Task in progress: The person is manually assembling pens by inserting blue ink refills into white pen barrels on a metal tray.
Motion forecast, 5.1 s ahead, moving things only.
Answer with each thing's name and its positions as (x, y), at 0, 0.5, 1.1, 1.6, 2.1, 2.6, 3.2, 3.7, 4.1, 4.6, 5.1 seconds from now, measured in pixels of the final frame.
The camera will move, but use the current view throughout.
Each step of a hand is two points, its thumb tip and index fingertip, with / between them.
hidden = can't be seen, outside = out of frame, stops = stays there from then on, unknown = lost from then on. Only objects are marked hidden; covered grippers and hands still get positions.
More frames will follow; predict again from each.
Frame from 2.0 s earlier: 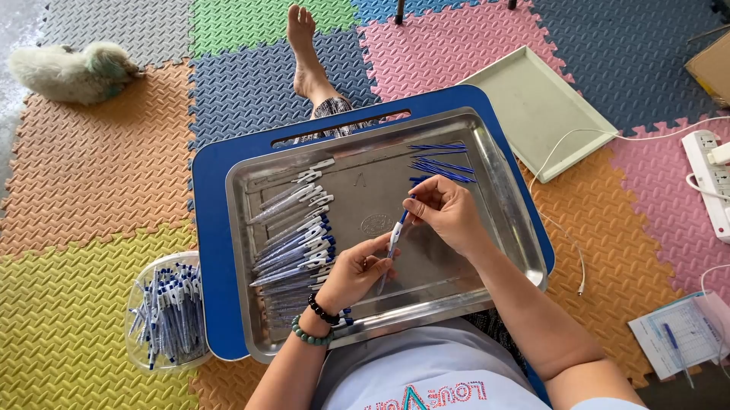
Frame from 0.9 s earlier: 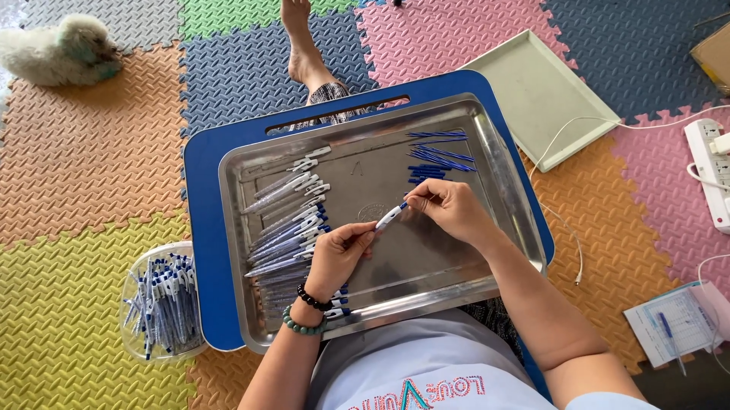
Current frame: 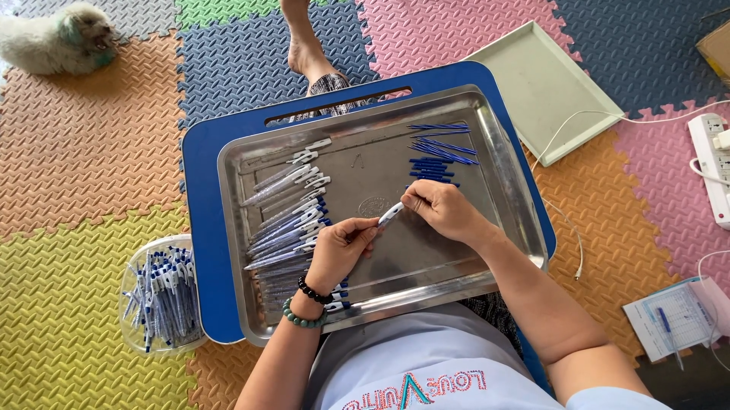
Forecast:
white and clear pen barrel: (387, 216) (389, 217) (391, 216) (393, 216) (379, 211) (287, 245) hidden hidden hidden hidden hidden
white and clear pen barrel: hidden hidden hidden hidden hidden (293, 201) (304, 196) (311, 188) (382, 203) (385, 210) (378, 208)
left hand: (374, 230)/(380, 221) (375, 233)/(381, 224) (379, 231)/(383, 223) (379, 231)/(384, 223) (363, 230)/(371, 217) (266, 256)/(278, 245) (288, 203)/(292, 198) (294, 202)/(299, 193) (369, 227)/(377, 216) stops
right hand: (404, 195)/(406, 208) (407, 200)/(408, 207) (406, 191)/(415, 211) (406, 188)/(421, 215) (404, 181)/(404, 211) (360, 226)/(363, 221) (375, 230)/(378, 226) (409, 202)/(407, 199) (407, 179)/(404, 179) (403, 191)/(402, 192) (467, 162)/(466, 156)

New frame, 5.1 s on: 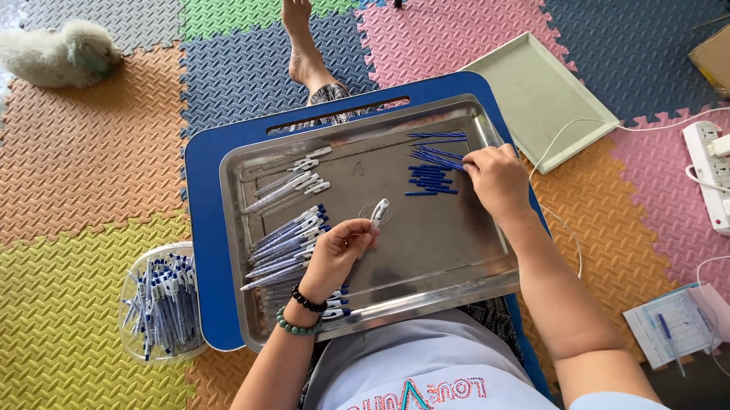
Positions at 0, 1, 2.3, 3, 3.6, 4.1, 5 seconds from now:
thin blue ink refill: (445, 161) (421, 180) hidden hidden hidden hidden hidden
blue pen plunger: (421, 194) (421, 194) (413, 196) (404, 198) (411, 199) (407, 207) hidden
right hand: (466, 168)/(464, 162) (450, 172)/(450, 173) (422, 197)/(423, 193) (411, 195)/(410, 189) (422, 190)/(420, 186) (412, 201)/(412, 206) (407, 203)/(409, 214)

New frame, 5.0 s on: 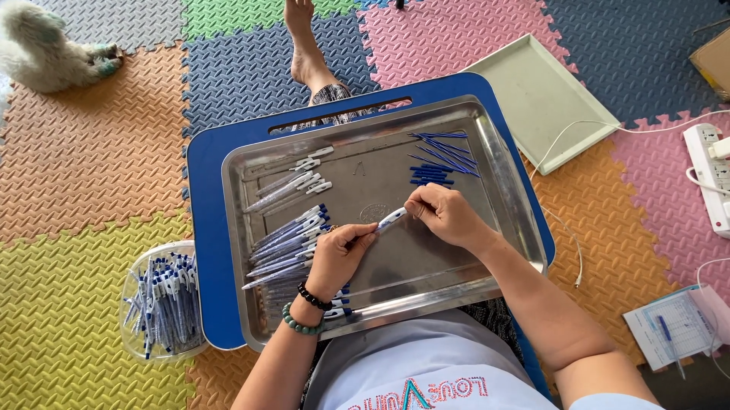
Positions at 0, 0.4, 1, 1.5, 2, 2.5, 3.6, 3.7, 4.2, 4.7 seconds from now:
white and clear pen barrel: (388, 221) (390, 221) (388, 221) (294, 260) hidden hidden hidden hidden hidden hidden
white and clear pen barrel: hidden hidden hidden hidden hidden (300, 182) (390, 212) stops
left hand: (369, 236)/(377, 227) (372, 237)/(379, 227) (367, 235)/(376, 225) (277, 272)/(283, 262) (281, 231)/(285, 219) (276, 197)/(282, 186) (381, 234)/(385, 216) stops
right hand: (407, 203)/(409, 214) (409, 196)/(415, 218) (405, 197)/(415, 222) (409, 163)/(408, 161) (396, 156)/(400, 152) (413, 201)/(412, 195) stops

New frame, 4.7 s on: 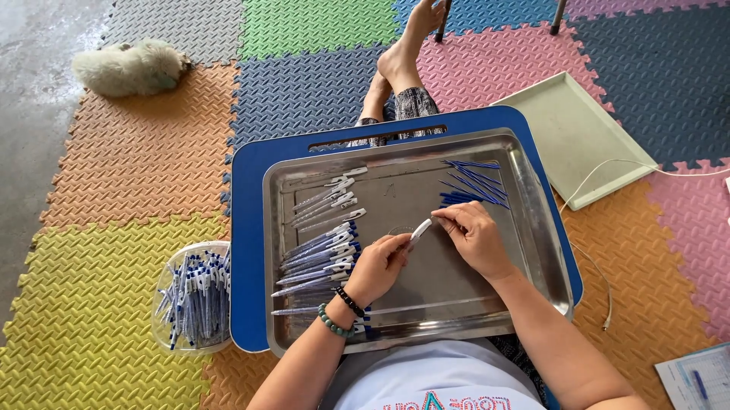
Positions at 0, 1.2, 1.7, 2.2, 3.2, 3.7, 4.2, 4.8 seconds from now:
thin blue ink refill: hidden hidden (464, 192) (446, 202) (451, 204) hidden hidden hidden
blue pen plunger: hidden hidden hidden hidden hidden hidden (465, 221) (450, 209)
right hand: (438, 219)/(433, 217) (484, 193)/(481, 182) (477, 204)/(482, 203) (467, 198)/(463, 200) (470, 191)/(467, 192) (451, 215)/(438, 212) (474, 229)/(476, 221) (459, 210)/(458, 210)

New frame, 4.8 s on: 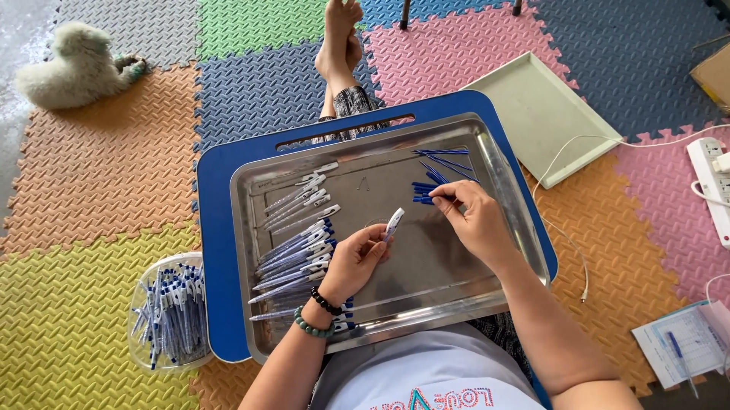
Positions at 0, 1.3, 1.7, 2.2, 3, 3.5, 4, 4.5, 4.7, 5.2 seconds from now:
white and clear pen barrel: (392, 224) (396, 227) (393, 227) (394, 227) (348, 241) (306, 265) hidden hidden hidden hidden
white and clear pen barrel: (309, 219) (309, 219) (309, 219) (309, 219) (309, 219) (309, 219) (312, 214) (323, 198) (353, 195) (381, 212)
blue pen plunger: (424, 199) (413, 209) (410, 213) (395, 219) (370, 229) hidden hidden hidden hidden hidden
left hand: (385, 247)/(391, 227) (380, 246)/(386, 233) (379, 243)/(385, 233) (378, 243)/(386, 234) (343, 249)/(352, 235) (295, 277)/(305, 269) (296, 222)/(302, 215) (306, 217)/(309, 208) (346, 224)/(348, 205) (370, 239)/(375, 221)
right hand: (433, 200)/(433, 200) (420, 202)/(416, 199) (412, 210)/(407, 210) (410, 212)/(405, 213) (388, 224)/(379, 216) (391, 165)/(389, 162) (362, 186)/(367, 182) (375, 188)/(380, 186) (375, 191)/(380, 188) (398, 185)/(398, 179)

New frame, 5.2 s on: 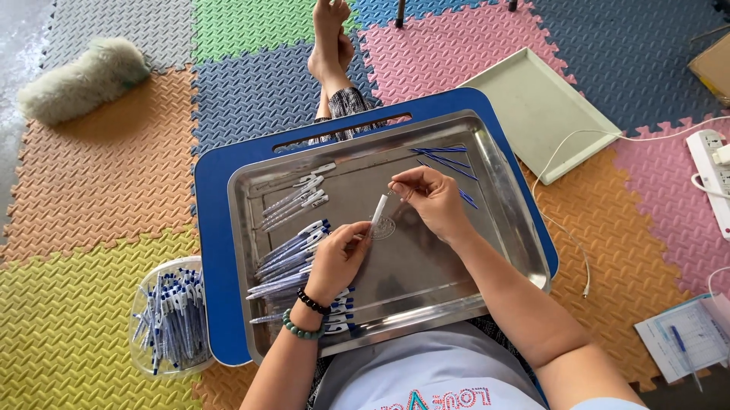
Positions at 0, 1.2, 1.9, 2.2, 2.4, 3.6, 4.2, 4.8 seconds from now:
white and clear pen barrel: (378, 213) (320, 193) (361, 206) (377, 212) (376, 213) (393, 225) (382, 218) (379, 213)
thin blue ink refill: hidden (444, 183) (444, 183) (445, 180) (445, 179) (416, 195) hidden hidden
left hand: (367, 241)/(372, 222) (326, 221)/(324, 204) (361, 236)/(359, 212) (373, 243)/(374, 219) (371, 243)/(374, 219) (376, 251)/(386, 227) (373, 244)/(380, 224) (369, 241)/(372, 220)
right hand: (394, 186)/(394, 180) (384, 302)/(384, 293) (452, 186)/(453, 178) (461, 192)/(462, 188) (461, 186)/(460, 183) (440, 184)/(427, 183) (439, 190)/(437, 184) (432, 200)/(435, 199)

